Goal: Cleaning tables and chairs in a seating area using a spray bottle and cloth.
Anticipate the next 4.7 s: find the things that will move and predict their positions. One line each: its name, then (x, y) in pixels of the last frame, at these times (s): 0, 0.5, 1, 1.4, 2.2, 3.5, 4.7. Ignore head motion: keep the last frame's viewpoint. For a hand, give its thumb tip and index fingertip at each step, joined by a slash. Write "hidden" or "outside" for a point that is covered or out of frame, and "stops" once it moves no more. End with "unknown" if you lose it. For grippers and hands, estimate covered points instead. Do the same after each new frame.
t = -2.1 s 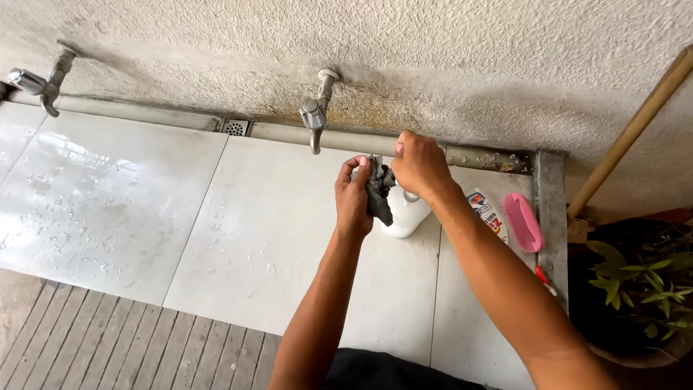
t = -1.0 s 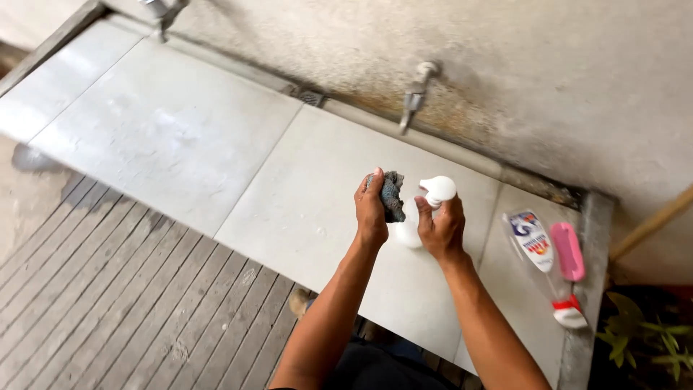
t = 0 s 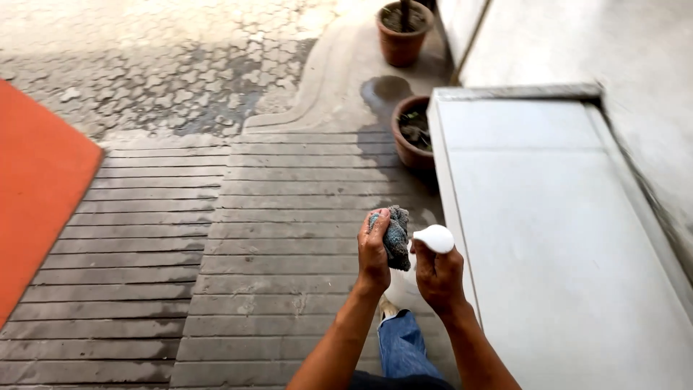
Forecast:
grey cleaning cloth: (396, 237) (320, 91) outside outside outside outside outside
white pump bottle: (415, 273) (344, 132) (289, 35) outside outside outside outside
left hand: (383, 212)/(392, 213) (308, 81)/(314, 83) outside outside outside outside outside
right hand: (417, 242)/(415, 240) (330, 106)/(326, 99) outside/(267, 0) outside outside outside outside

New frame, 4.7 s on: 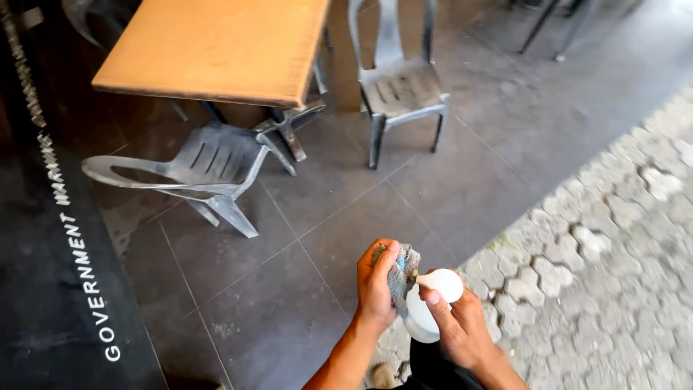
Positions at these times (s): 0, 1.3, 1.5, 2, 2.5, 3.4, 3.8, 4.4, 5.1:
grey cleaning cloth: (402, 274) outside outside outside outside outside outside outside outside
white pump bottle: (429, 311) (276, 27) (271, 26) (276, 33) stops
left hand: (392, 244)/(399, 251) outside outside outside outside outside outside outside outside
right hand: (430, 293)/(423, 288) outside outside outside outside outside outside outside outside

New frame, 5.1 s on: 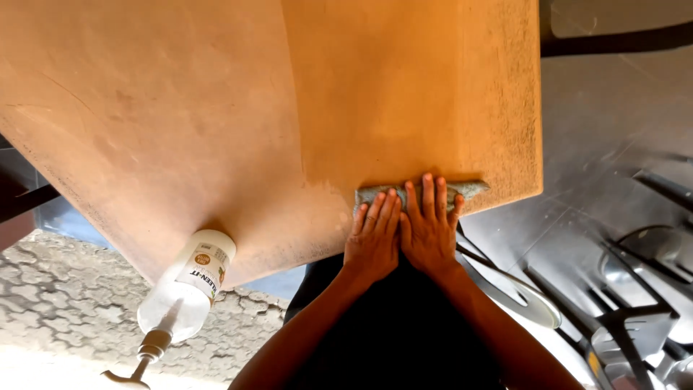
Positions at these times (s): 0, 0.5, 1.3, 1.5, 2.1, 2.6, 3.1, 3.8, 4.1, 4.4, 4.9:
grey cleaning cloth: (417, 198) outside outside outside (331, 125) (345, 228) (270, 121) outside outside outside outside
left hand: (396, 229)/(392, 195) (431, 68)/(428, 4) outside outside (329, 167)/(308, 131) (347, 262)/(335, 232) (292, 164)/(258, 133) outside outside outside outside
right hand: (401, 212)/(410, 180) outside outside outside (323, 149)/(318, 108) (342, 251)/(339, 218) (278, 149)/(254, 110) outside outside outside outside

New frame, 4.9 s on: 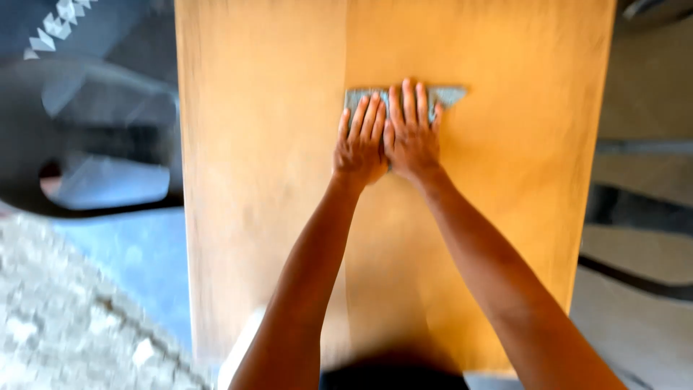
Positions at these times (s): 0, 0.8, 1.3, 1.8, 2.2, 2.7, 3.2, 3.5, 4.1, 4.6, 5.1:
grey cleaning cloth: (395, 106) (386, 326) (375, 309) (373, 305) (332, 319) (314, 301) (353, 280) (353, 278) (357, 285) (385, 321) (443, 355)
white pump bottle: (245, 347) (245, 347) (259, 357) outside outside outside outside outside outside outside outside
left hand: (385, 134)/(379, 102) (377, 361)/(370, 331) outside/(242, 373) outside outside outside outside outside outside outside outside
right hand: (388, 127)/(394, 94) (380, 343)/(383, 313) (327, 305)/(372, 293) (342, 316)/(371, 291) (309, 332)/(328, 303) (301, 331)/(305, 300) (327, 298)/(345, 271) (328, 298)/(346, 270) (333, 306)/(347, 280) (368, 359)/(382, 330) outside

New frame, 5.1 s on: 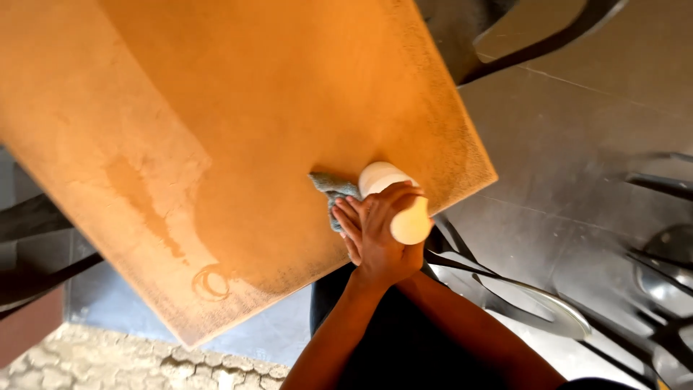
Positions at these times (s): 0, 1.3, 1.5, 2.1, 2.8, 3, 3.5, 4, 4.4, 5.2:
grey cleaning cloth: (339, 197) (146, 173) (154, 224) (139, 151) (88, 25) outside outside outside outside (149, 235)
white pump bottle: (392, 195) (381, 181) stops
left hand: (422, 221)/(414, 196) (118, 253)/(99, 229) (106, 237)/(87, 214) (9, 143)/(10, 112) outside outside outside outside outside (133, 210)/(145, 174)
right hand: (432, 223)/(426, 194) (139, 220)/(135, 186) (150, 262)/(142, 226) (112, 170)/(131, 138) (54, 52)/(85, 23) outside outside (24, 14)/outside outside (116, 258)/(134, 231)

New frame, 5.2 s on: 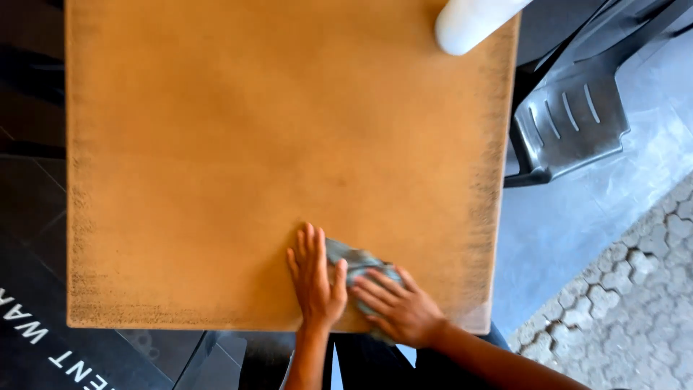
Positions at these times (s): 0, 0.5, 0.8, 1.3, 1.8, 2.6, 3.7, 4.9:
grey cleaning cloth: (366, 276) (533, 152) outside outside outside outside outside hidden
white pump bottle: (476, 19) (476, 19) (476, 19) outside outside outside outside outside
left hand: (341, 259)/(316, 229) (566, 196)/(530, 164) outside outside outside outside outside unknown
right hand: (369, 318)/(355, 284) (538, 159)/(533, 145) outside outside outside outside outside unknown

